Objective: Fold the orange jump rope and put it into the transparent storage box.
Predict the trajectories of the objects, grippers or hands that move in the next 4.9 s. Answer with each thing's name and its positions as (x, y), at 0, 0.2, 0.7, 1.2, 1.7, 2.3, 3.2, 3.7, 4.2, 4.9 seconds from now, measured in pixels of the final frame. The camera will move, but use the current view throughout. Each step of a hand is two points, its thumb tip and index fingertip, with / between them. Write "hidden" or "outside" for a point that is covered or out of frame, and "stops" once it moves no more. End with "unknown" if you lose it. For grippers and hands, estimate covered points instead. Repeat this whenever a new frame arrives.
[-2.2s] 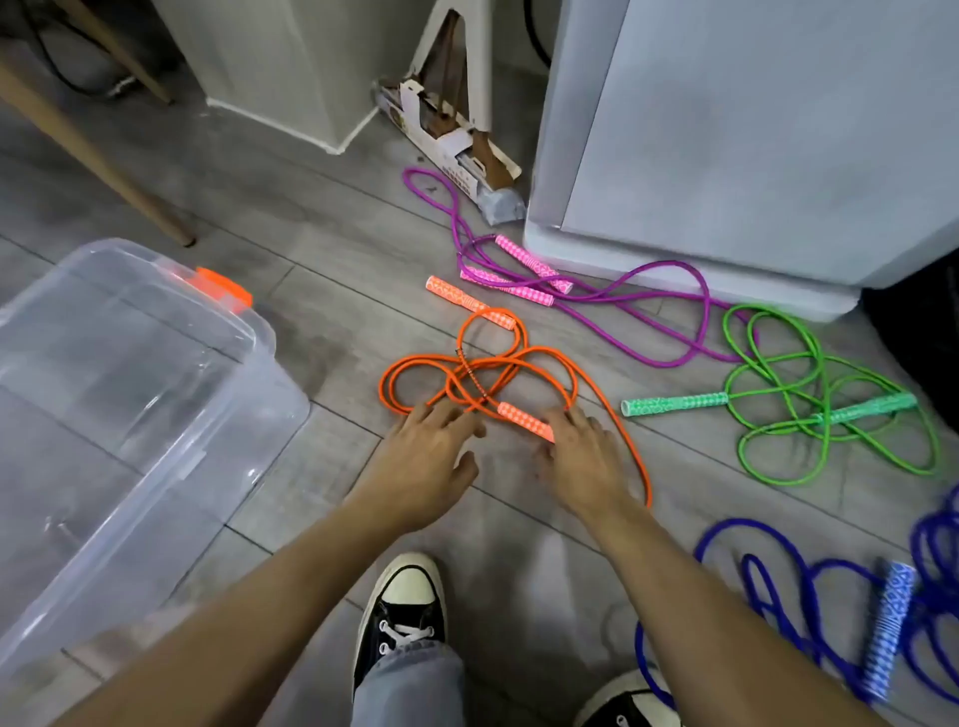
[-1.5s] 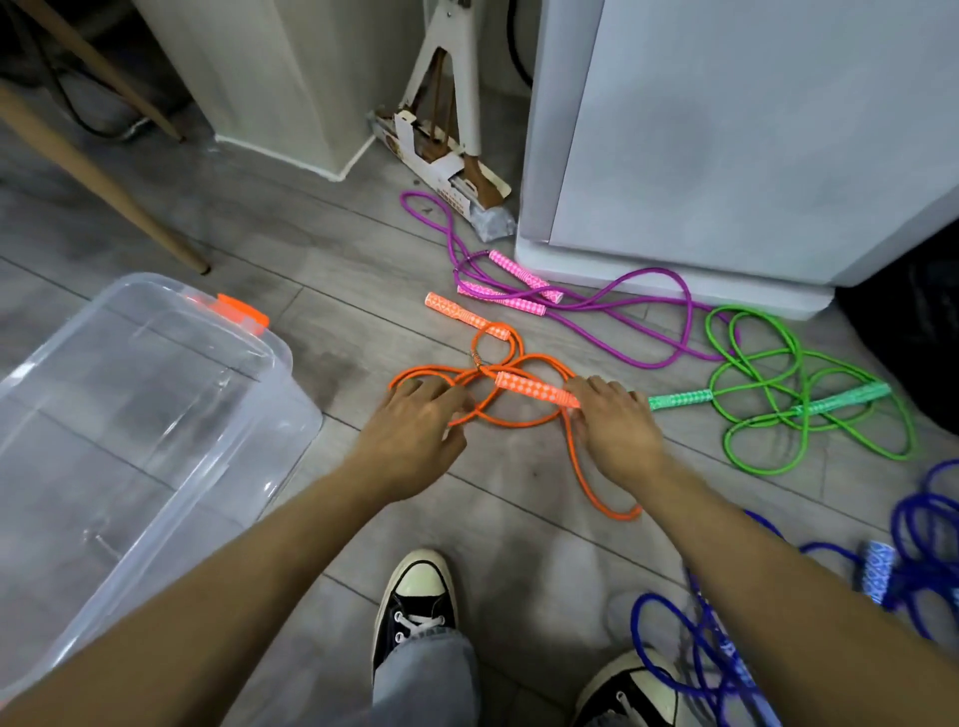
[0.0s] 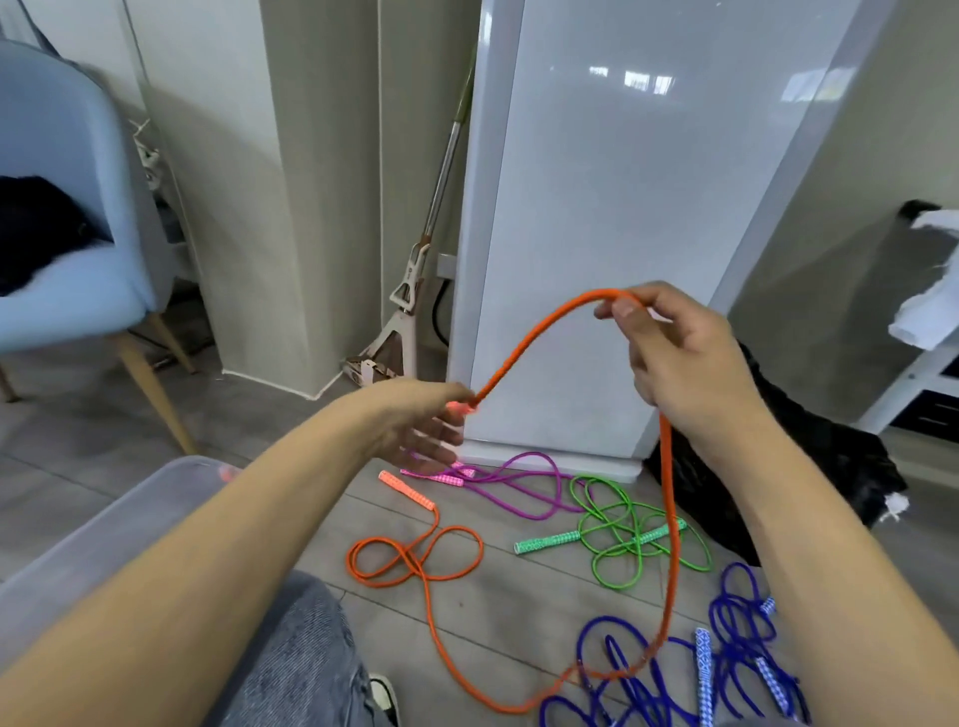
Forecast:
orange jump rope: (665, 465) (610, 488) (635, 498) (566, 355) (528, 426) (488, 398) (524, 441) (456, 399) (536, 410) (453, 382)
left hand: (471, 403)/(458, 429) (503, 390)/(526, 393) (495, 374)/(498, 398) (486, 381)/(500, 387) (546, 386)/(558, 399) (416, 335)/(427, 337) (533, 389)/(531, 415) (437, 346)/(455, 353) (532, 380)/(556, 395) (426, 340)/(445, 345)
right hand: (621, 302)/(601, 319) (585, 305)/(569, 326) (603, 380)/(600, 396) (643, 398)/(628, 416) (546, 398)/(538, 412) (565, 455)/(565, 483) (563, 407)/(570, 432) (623, 424)/(621, 448) (543, 403)/(544, 427) (604, 470)/(603, 501)

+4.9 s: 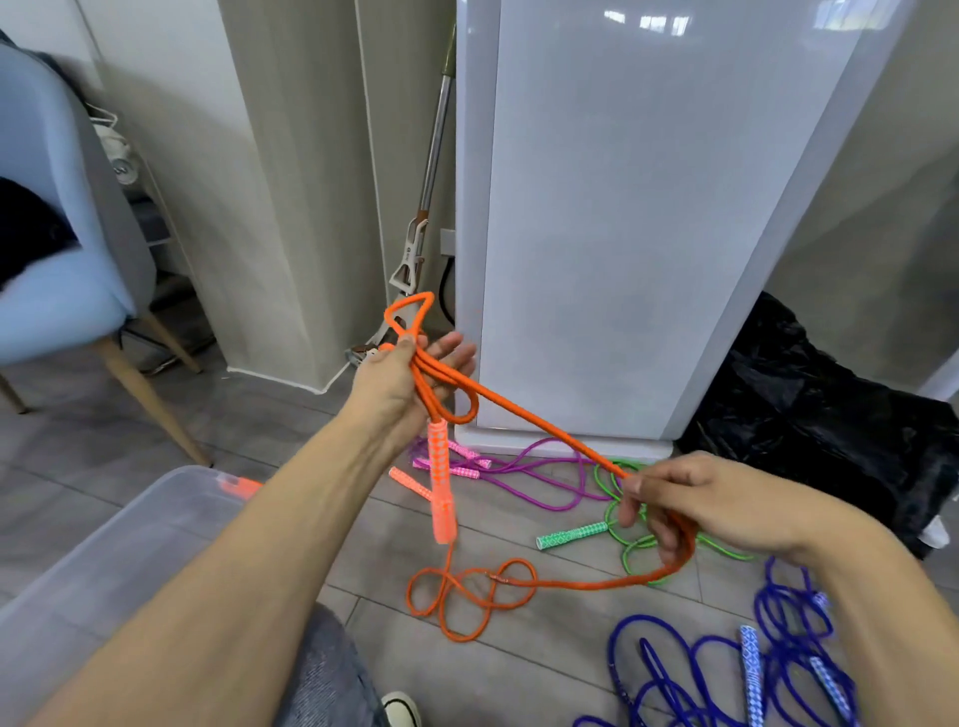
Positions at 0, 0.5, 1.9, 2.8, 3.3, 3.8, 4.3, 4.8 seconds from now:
orange jump rope: (437, 387) (507, 416) (483, 403) (447, 386) (438, 387) (555, 411) (503, 384) (365, 352)
left hand: (408, 335)/(430, 340) (511, 364)/(529, 377) (485, 358)/(503, 373) (424, 347)/(440, 350) (421, 335)/(438, 346) (564, 405)/(567, 422) (513, 378)/(511, 392) (375, 346)/(388, 355)
right hand: (630, 483)/(630, 521) (567, 426)/(571, 452) (641, 378)/(633, 405) (542, 452)/(549, 494) (610, 434)/(621, 479) (586, 407)/(590, 452) (595, 406)/(599, 455) (636, 443)/(635, 477)

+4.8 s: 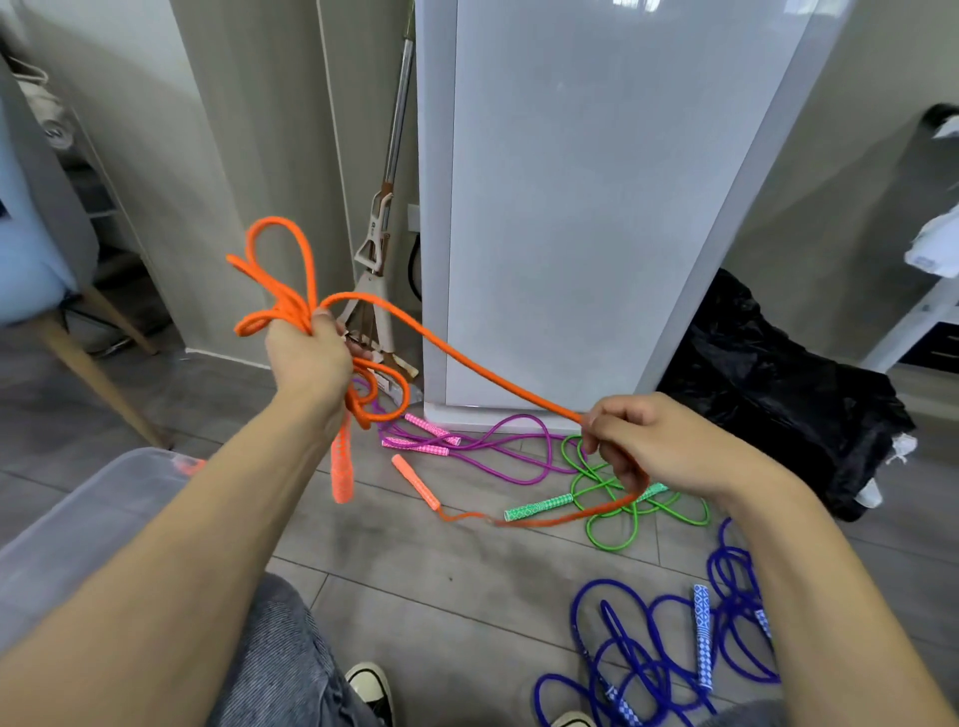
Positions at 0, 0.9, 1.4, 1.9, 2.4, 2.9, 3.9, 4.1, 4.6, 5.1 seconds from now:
orange jump rope: (318, 322) (490, 388) (345, 330) (480, 374) (494, 382) (483, 443) (470, 347) (476, 339) (479, 392) (580, 457)
left hand: (331, 318)/(344, 327) (506, 366)/(516, 388) (349, 315)/(351, 318) (499, 373)/(504, 370) (507, 379)/(507, 381) (476, 462)/(463, 462) (478, 361)/(449, 356) (479, 357)/(464, 350) (433, 379)/(483, 351) (539, 435)/(544, 411)
right hand: (589, 410)/(587, 442) (505, 386)/(499, 411) (542, 464)/(553, 503) (521, 398)/(525, 434) (524, 394)/(522, 428) (554, 404)/(551, 409) (536, 412)/(522, 429) (559, 400)/(540, 421) (495, 431)/(493, 431) (589, 407)/(581, 404)

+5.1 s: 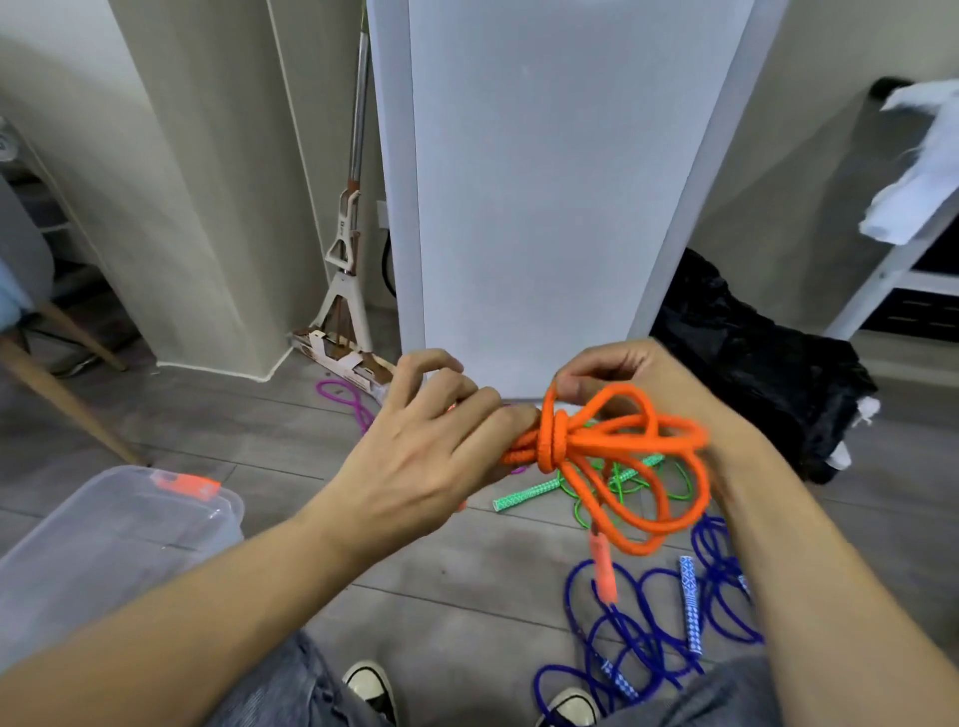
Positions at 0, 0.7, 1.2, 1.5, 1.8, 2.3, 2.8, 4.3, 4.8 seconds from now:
orange jump rope: (553, 439) (452, 378) (531, 413) (436, 338) (390, 342) (404, 384) (414, 399) (421, 363) (419, 355)
left hand: (511, 421)/(515, 397) (435, 379)/(427, 364) (525, 436)/(518, 421) (428, 352)/(430, 369) (389, 356)/(393, 370) (412, 400)/(414, 419) (425, 414)/(424, 430) (440, 375)/(435, 407) (435, 365)/(439, 391)
right hand: (559, 391)/(552, 388) (505, 403)/(511, 407) (555, 382)/(550, 382) (522, 403)/(504, 437) (553, 473)/(534, 477) (471, 450)/(450, 450) (498, 378)/(507, 399) (528, 335)/(535, 356) (541, 329)/(549, 354)

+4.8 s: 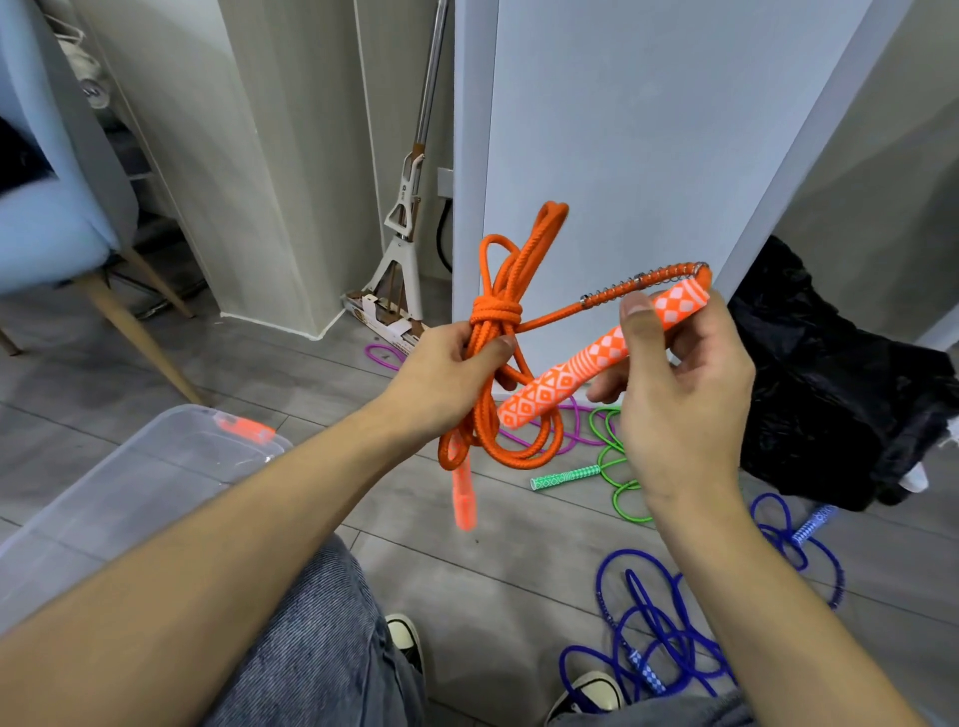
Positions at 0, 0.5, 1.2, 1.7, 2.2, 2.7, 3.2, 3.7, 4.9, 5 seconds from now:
orange jump rope: (494, 318) (479, 300) (472, 301) (471, 286) (484, 297) (473, 302) (468, 296) (420, 298) (402, 285) (416, 282)
left hand: (506, 331)/(508, 358) (492, 315)/(504, 347) (491, 317)/(501, 339) (490, 303)/(500, 319) (500, 319)/(513, 340) (499, 327)/(509, 342) (493, 320)/(519, 336) (448, 303)/(463, 304) (419, 282)/(463, 282) (442, 287)/(484, 288)
right hand: (635, 298)/(640, 326) (641, 308)/(635, 333) (596, 321)/(583, 336) (610, 354)/(603, 377) (606, 304)/(595, 334) (576, 319)/(571, 345) (500, 383)/(503, 373) (474, 407)/(486, 422) (440, 419)/(473, 373) (460, 387)/(509, 351)

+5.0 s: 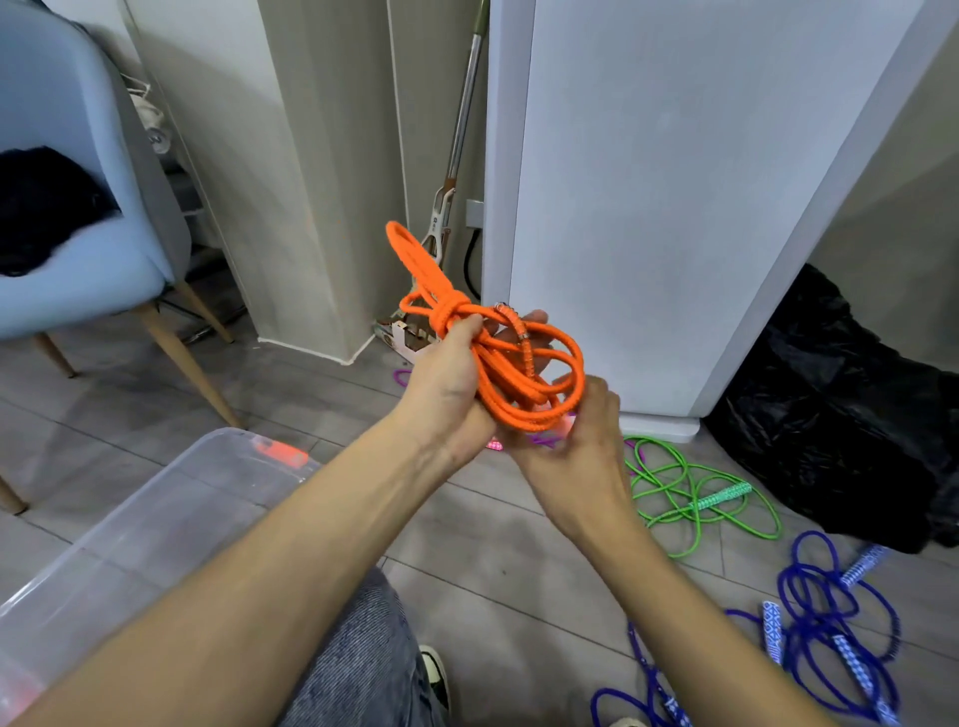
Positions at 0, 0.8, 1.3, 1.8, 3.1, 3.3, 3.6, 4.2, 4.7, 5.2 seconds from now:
orange jump rope: (456, 318) (526, 457) (519, 465) (493, 434) (567, 415) (544, 403) (525, 391) (534, 383) (513, 362) (322, 412)
left hand: (480, 322)/(521, 323) (586, 461)/(585, 424) (589, 438)/(577, 434) (543, 375)/(540, 393) (580, 403)/(582, 393) (565, 371)/(568, 371) (562, 366)/(561, 366) (543, 359)/(560, 374) (464, 416)/(468, 390) (250, 537)/(246, 491)
right hand: (497, 420)/(545, 384) (587, 400)/(584, 425) (616, 403)/(636, 447) (633, 414)/(665, 450) (589, 369)/(587, 342) (581, 386)/(561, 344) (566, 396)/(560, 353) (537, 435)/(560, 367) (530, 416)/(544, 349) (352, 450)/(341, 388)

